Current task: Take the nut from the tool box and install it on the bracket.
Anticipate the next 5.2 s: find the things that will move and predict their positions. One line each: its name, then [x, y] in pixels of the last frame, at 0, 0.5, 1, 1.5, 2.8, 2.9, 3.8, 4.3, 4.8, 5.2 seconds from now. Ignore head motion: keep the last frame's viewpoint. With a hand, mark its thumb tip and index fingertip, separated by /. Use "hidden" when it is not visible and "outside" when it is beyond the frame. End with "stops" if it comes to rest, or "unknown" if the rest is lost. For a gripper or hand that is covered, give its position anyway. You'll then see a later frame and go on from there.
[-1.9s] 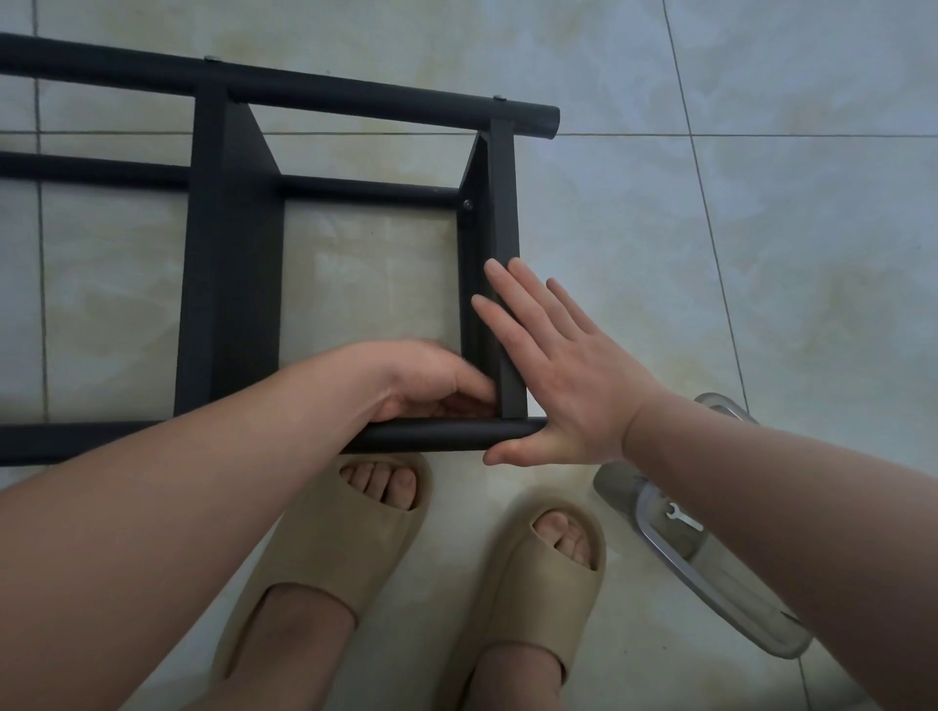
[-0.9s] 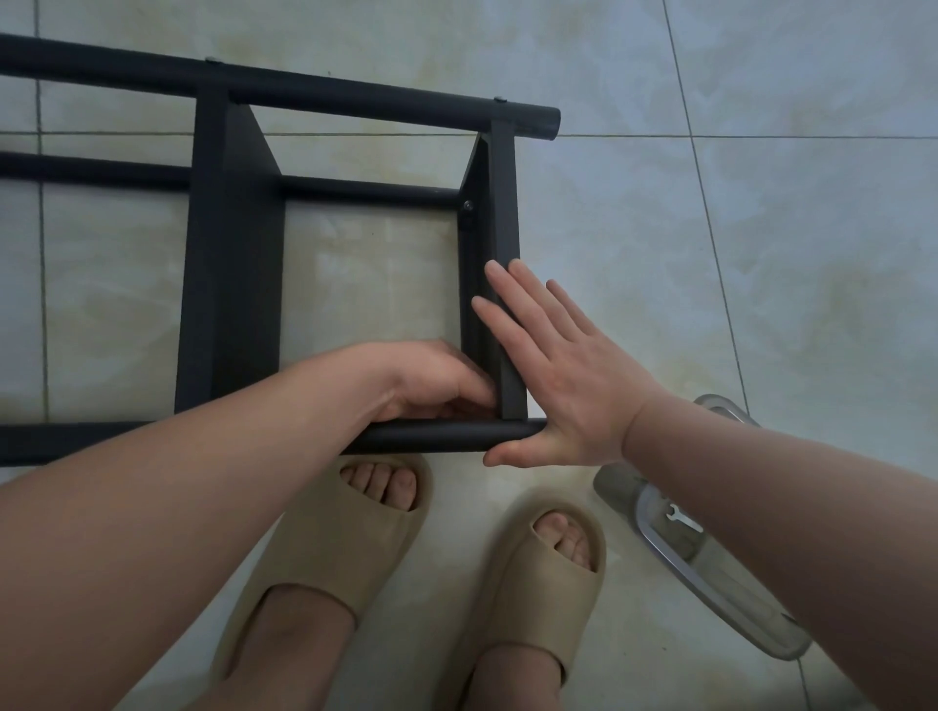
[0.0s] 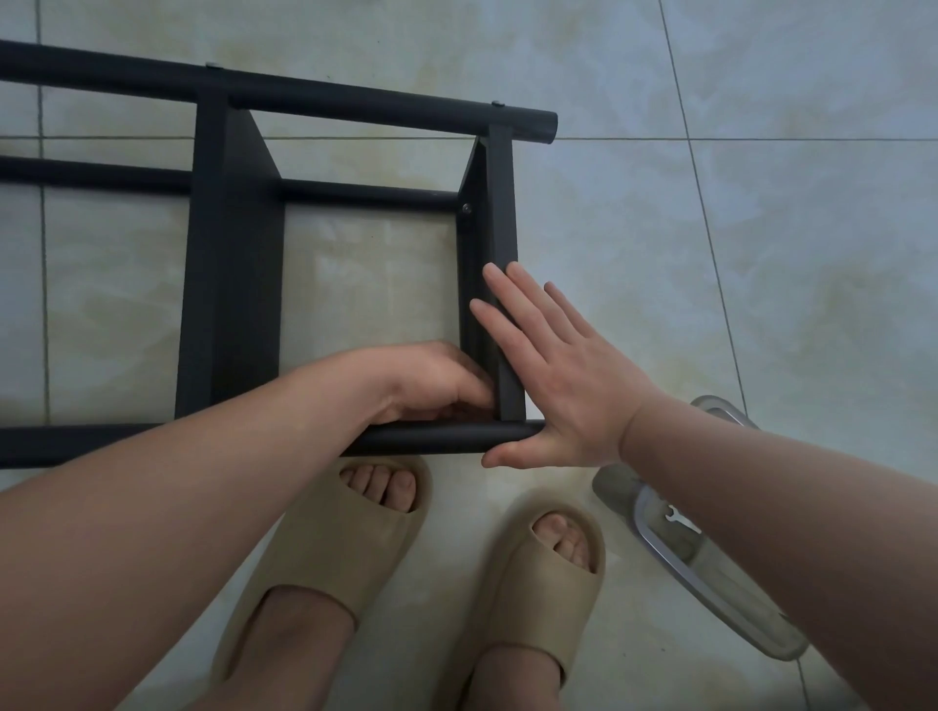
left hand: [486, 412]/[487, 418] [485, 412]/[484, 416] [487, 411]/[493, 416] [487, 414]/[500, 409] [488, 412]/[506, 409] [495, 408]/[505, 412] [491, 407]/[495, 409] [485, 409]/[500, 406] [486, 411]/[499, 410] [483, 411]/[505, 401]

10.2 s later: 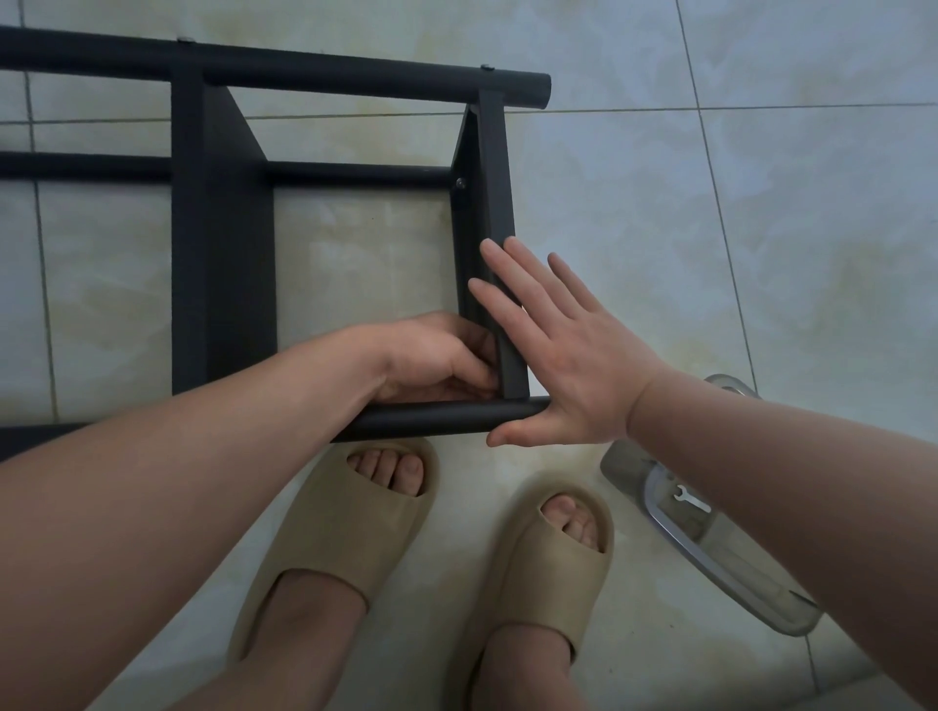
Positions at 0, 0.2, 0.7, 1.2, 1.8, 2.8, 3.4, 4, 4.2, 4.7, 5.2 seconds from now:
left hand: [488, 393]/[512, 380] [493, 389]/[514, 385] [487, 394]/[511, 381] [495, 389]/[512, 388] [490, 388]/[514, 382] [488, 392]/[505, 384] [492, 389]/[510, 381] [494, 389]/[513, 383] [496, 392]/[509, 391] [499, 393]/[509, 395] [467, 340]/[484, 340]

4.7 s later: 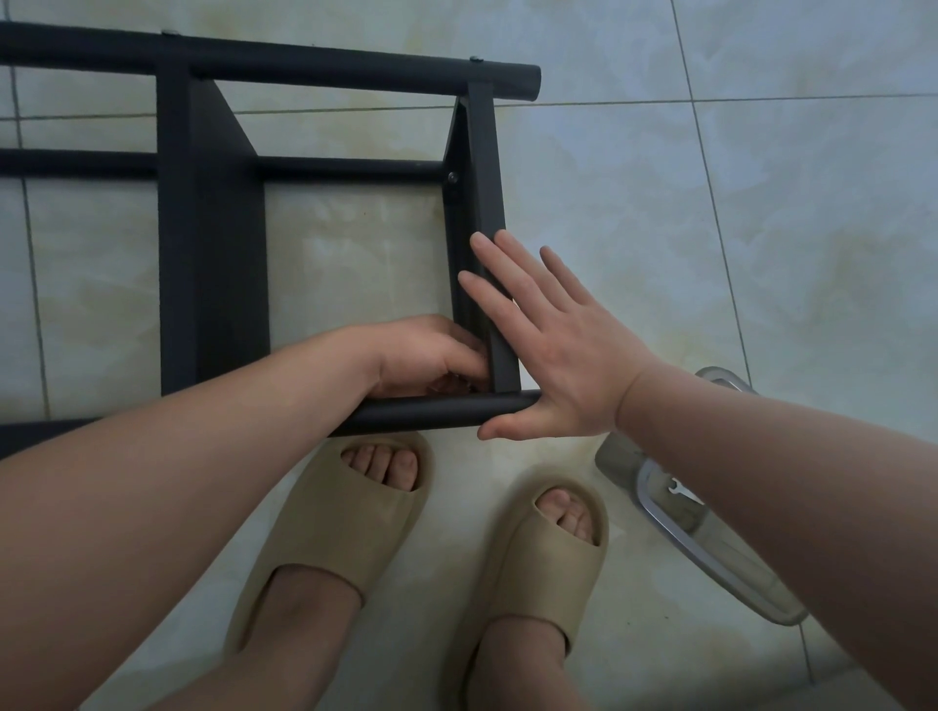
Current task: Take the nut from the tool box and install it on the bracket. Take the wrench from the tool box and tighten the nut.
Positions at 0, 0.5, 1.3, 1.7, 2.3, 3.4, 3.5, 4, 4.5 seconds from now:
small silver open-end wrench: [686, 491] [686, 491] [686, 491] hidden hidden [447, 329] [449, 354] [447, 375] [457, 372]
left hand: [491, 387]/[501, 389] [459, 335]/[475, 334] [655, 521]/[650, 491] [665, 535]/[637, 494] [707, 510]/[693, 472] [427, 309]/[429, 331] [427, 335]/[429, 353] [425, 354]/[424, 370] [445, 358]/[444, 369]
right hand: [471, 418]/[474, 267] [476, 435]/[471, 285] [707, 500]/[697, 478] [690, 494]/[687, 480] [750, 471]/[760, 476] [510, 435]/[510, 276] [500, 443]/[494, 270] [481, 432]/[474, 255] [474, 422]/[477, 259]

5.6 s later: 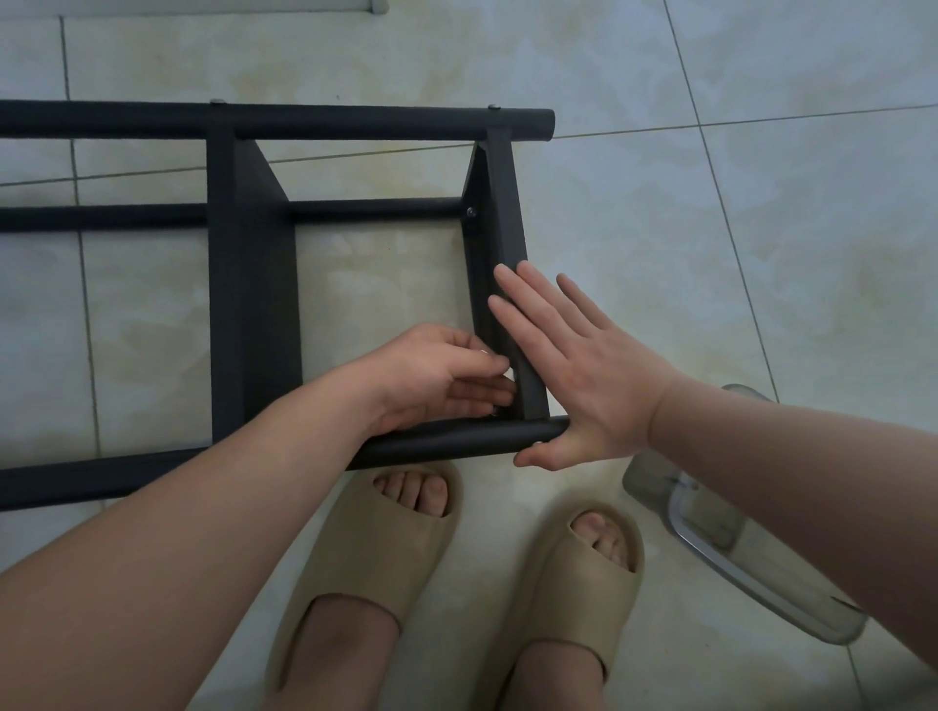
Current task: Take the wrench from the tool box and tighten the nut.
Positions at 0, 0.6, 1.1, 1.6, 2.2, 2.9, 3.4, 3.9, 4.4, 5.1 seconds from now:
small silver open-end wrench: [501, 367] [503, 361] [503, 365] [503, 370] [504, 377] [503, 394] [496, 392] [502, 359] [504, 360] [504, 368]
left hand: [508, 364]/[499, 367] [508, 356]/[508, 362] [509, 362]/[507, 366] [506, 366]/[504, 372] [496, 372]/[497, 383] [494, 400]/[494, 412] [491, 392]/[497, 389] [511, 357]/[510, 360] [509, 355]/[511, 361] [510, 362]/[506, 371]

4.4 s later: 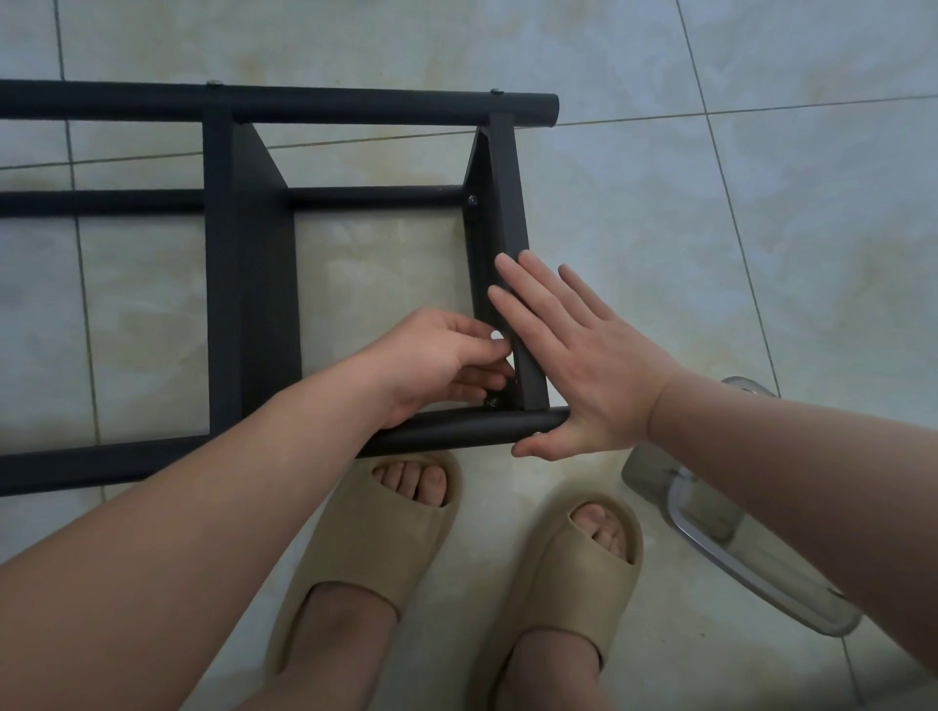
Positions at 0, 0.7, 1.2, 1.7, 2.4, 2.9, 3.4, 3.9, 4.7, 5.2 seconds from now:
small silver open-end wrench: [504, 350] [504, 359] [501, 356] [502, 364] [502, 385] [491, 385] [504, 364] [502, 348] [501, 361] [503, 370]
left hand: [510, 345]/[512, 351] [510, 352]/[506, 361] [505, 350]/[505, 358] [491, 356]/[497, 370] [491, 389]/[490, 403] [484, 383]/[492, 382] [505, 351]/[501, 356] [509, 348]/[508, 351] [507, 360]/[504, 366] [491, 365]/[499, 375]

